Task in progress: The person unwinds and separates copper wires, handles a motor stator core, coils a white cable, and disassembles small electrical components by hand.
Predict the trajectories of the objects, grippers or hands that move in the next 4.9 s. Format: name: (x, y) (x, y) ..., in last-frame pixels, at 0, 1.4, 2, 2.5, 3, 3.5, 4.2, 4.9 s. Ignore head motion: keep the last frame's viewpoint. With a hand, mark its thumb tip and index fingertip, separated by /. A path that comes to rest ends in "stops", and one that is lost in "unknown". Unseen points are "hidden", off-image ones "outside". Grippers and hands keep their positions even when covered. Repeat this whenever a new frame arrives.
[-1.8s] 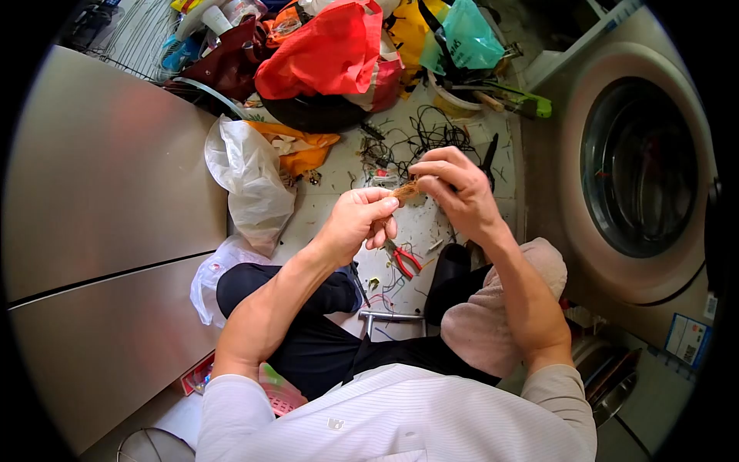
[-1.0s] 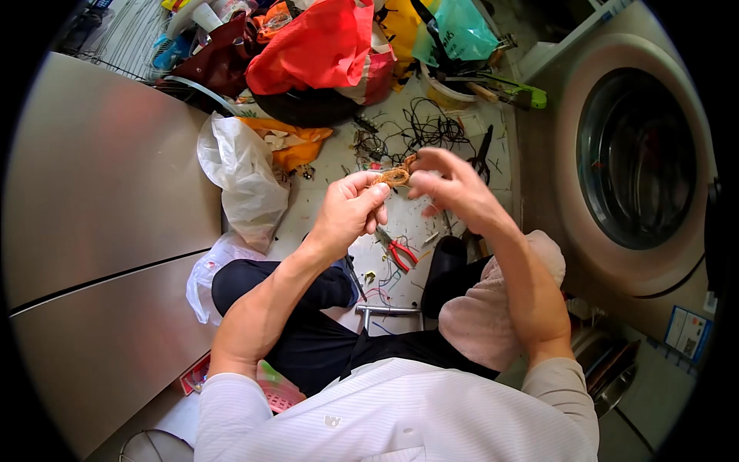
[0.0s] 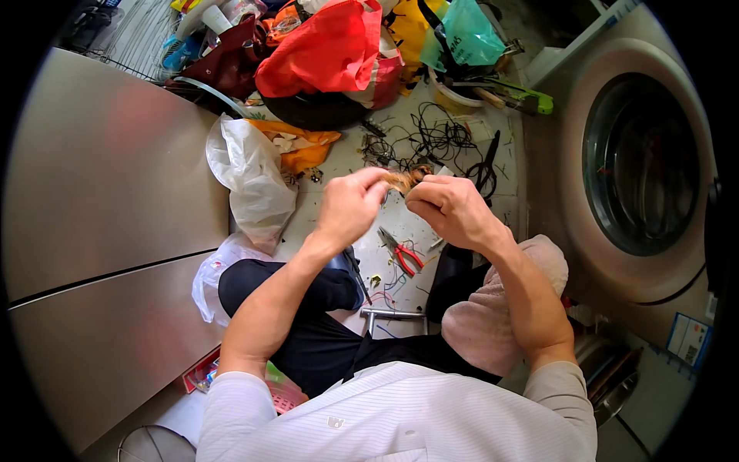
copper wire bundle: (398, 182) (401, 183) (407, 187) (402, 185) (380, 170) (398, 183) (403, 207) (402, 215)
left hand: (384, 181)/(389, 175) (396, 189)/(403, 185) (387, 198)/(390, 182) (394, 196)/(407, 193) (379, 180)/(391, 177) (403, 195)/(409, 201) (368, 173)/(412, 209) (388, 188)/(409, 217)
right hand: (415, 204)/(415, 202) (414, 183)/(410, 185) (416, 179)/(415, 192) (413, 184)/(421, 187) (408, 194)/(393, 172) (406, 186)/(404, 185) (416, 164)/(397, 185) (416, 169)/(397, 188)

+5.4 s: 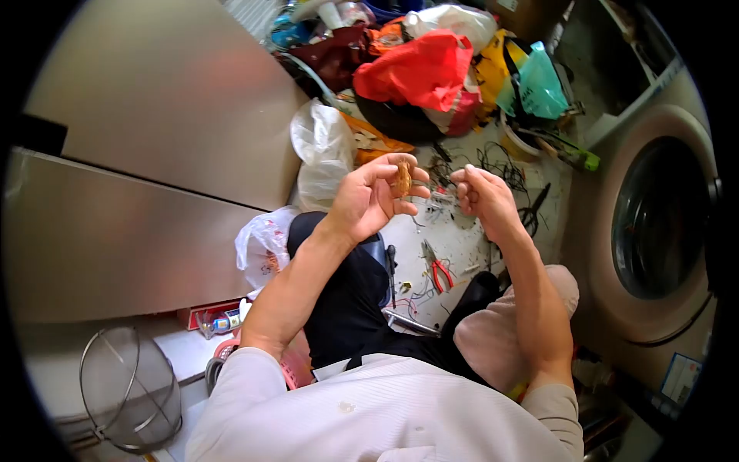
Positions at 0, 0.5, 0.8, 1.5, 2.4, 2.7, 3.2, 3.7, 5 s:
copper wire bundle: (401, 180) (348, 203) (338, 272) hidden hidden hidden hidden hidden hidden
motor stator core with copper windings: hidden hidden hidden hidden (470, 202) (470, 202) (474, 203) (471, 199) (455, 170)
left hand: (390, 159)/(415, 155) (327, 192)/(348, 177) (326, 257)/(330, 255) (246, 259)/(260, 263) (430, 148)/(426, 138) (413, 147)/(410, 136) (398, 145)/(392, 137) (413, 145)/(409, 135) (458, 173)/(465, 159)
right hand: (469, 166)/(455, 180) (461, 175)/(452, 182) (444, 197)/(439, 204) (429, 214)/(433, 220) (490, 193)/(491, 194) (480, 233)/(484, 234) (473, 221)/(478, 211) (471, 214)/(474, 209) (465, 191)/(454, 190)

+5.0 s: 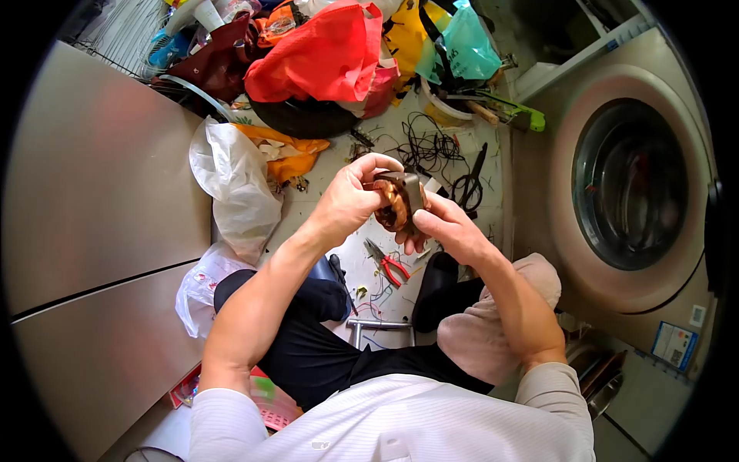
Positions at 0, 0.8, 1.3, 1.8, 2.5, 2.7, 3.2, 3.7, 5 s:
motor stator core with copper windings: (400, 201) (399, 212) (397, 205) (401, 207) (410, 202) (411, 203) (415, 207) stops
left hand: (399, 193)/(403, 170) (386, 206)/(396, 189) (386, 201)/(387, 166) (398, 205)/(395, 169) (409, 210)/(401, 174) (412, 210)/(405, 174) (414, 214)/(410, 169) (413, 216)/(407, 168) (409, 210)/(412, 169)
right hand: (414, 216)/(398, 212) (402, 239)/(398, 227) (398, 244)/(394, 216) (399, 249)/(396, 209) (402, 237)/(409, 201) (406, 235)/(411, 200) (411, 231)/(414, 201) stops

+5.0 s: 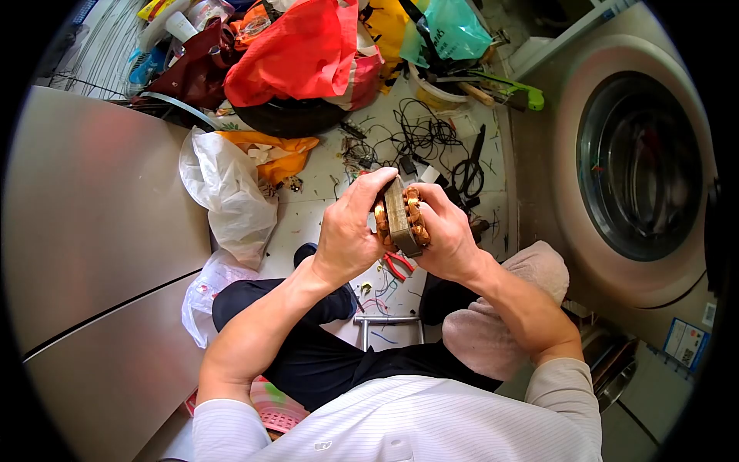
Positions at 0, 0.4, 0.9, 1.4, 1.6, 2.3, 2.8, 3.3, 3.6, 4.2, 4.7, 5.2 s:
motor stator core with copper windings: (401, 216) (399, 218) (402, 220) (413, 213) (424, 209) (429, 197) (352, 194) (322, 232) (313, 225) (306, 222) stops
coiled white cable: hidden hidden hidden hidden hidden hidden (366, 185) (366, 185) (366, 185) (366, 185) (375, 191) (381, 203)
left hand: (396, 213)/(394, 169) (395, 215)/(391, 171) (396, 219)/(382, 175) (401, 215)/(390, 181) (406, 211)/(402, 184) (391, 196)/(397, 180) (341, 197)/(341, 182) (314, 235)/(310, 230) (304, 226)/(300, 219) (352, 200)/(348, 185) (371, 195)/(370, 182) (382, 203)/(380, 200)
right hand: (405, 237)/(406, 207) (403, 239)/(406, 209) (390, 251)/(391, 210) (404, 268)/(388, 211) (429, 258)/(401, 211) (450, 224)/(413, 208) (408, 221)/(405, 195) (443, 196)/(444, 180) (443, 204)/(444, 186) (435, 259)/(428, 244) (444, 257)/(441, 245) (448, 251)/(446, 240)

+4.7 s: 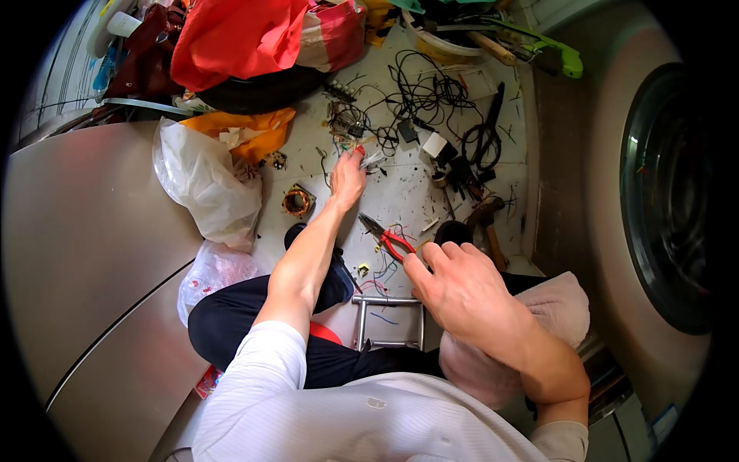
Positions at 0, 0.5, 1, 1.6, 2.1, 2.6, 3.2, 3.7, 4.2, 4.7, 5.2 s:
coiled white cable: (372, 159) (379, 174) (400, 129) (395, 144) (367, 165) (368, 172) (368, 167) (366, 166) (365, 167) (378, 184) (379, 193)
left hand: (363, 170)/(361, 155) (375, 180)/(375, 175) (396, 159)/(394, 145) (375, 234)/(382, 193) (334, 227)/(351, 208) (316, 226)/(347, 223) (311, 220)/(346, 217) (321, 229)/(339, 210) (325, 235)/(336, 217) (333, 243)/(337, 226) (342, 252)/(340, 232)
right hand: (430, 288)/(427, 275) (436, 281)/(434, 268) (458, 205)/(472, 191) (407, 214)/(403, 224) (385, 221)/(382, 227) (382, 243)/(379, 239) (378, 266)/(387, 265) (353, 280)/(346, 250) (340, 266)/(341, 253) (363, 261)/(349, 211) (378, 254)/(363, 219)

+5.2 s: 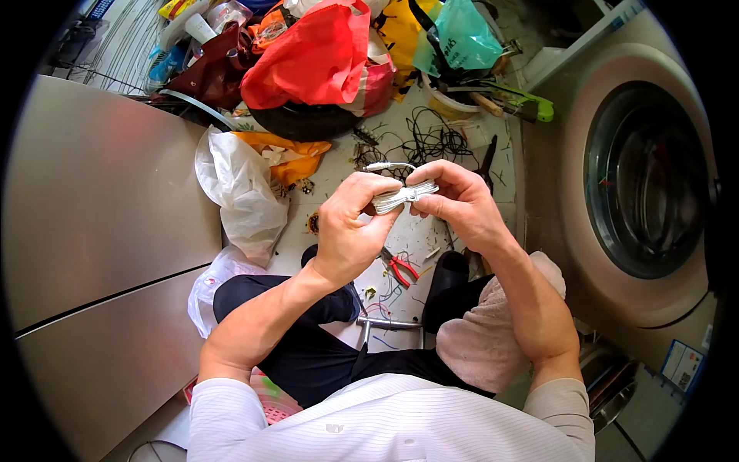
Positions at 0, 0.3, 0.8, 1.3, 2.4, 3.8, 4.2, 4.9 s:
coiled white cable: (405, 195) (404, 193) (401, 192) (399, 177) (374, 194) hidden hidden hidden
left hand: (393, 206)/(398, 185) (400, 210)/(395, 179) (395, 206)/(386, 168) (375, 180)/(392, 188) (375, 200)/(381, 198) (352, 170)/(348, 146) (321, 172)/(317, 150) (315, 170)/(311, 150)
right hand: (418, 202)/(410, 182) (415, 204)/(407, 173) (411, 207)/(404, 169) (425, 187)/(407, 172) (396, 179)/(391, 188) (440, 210)/(444, 209) (400, 207)/(402, 200) (409, 182)/(403, 179)

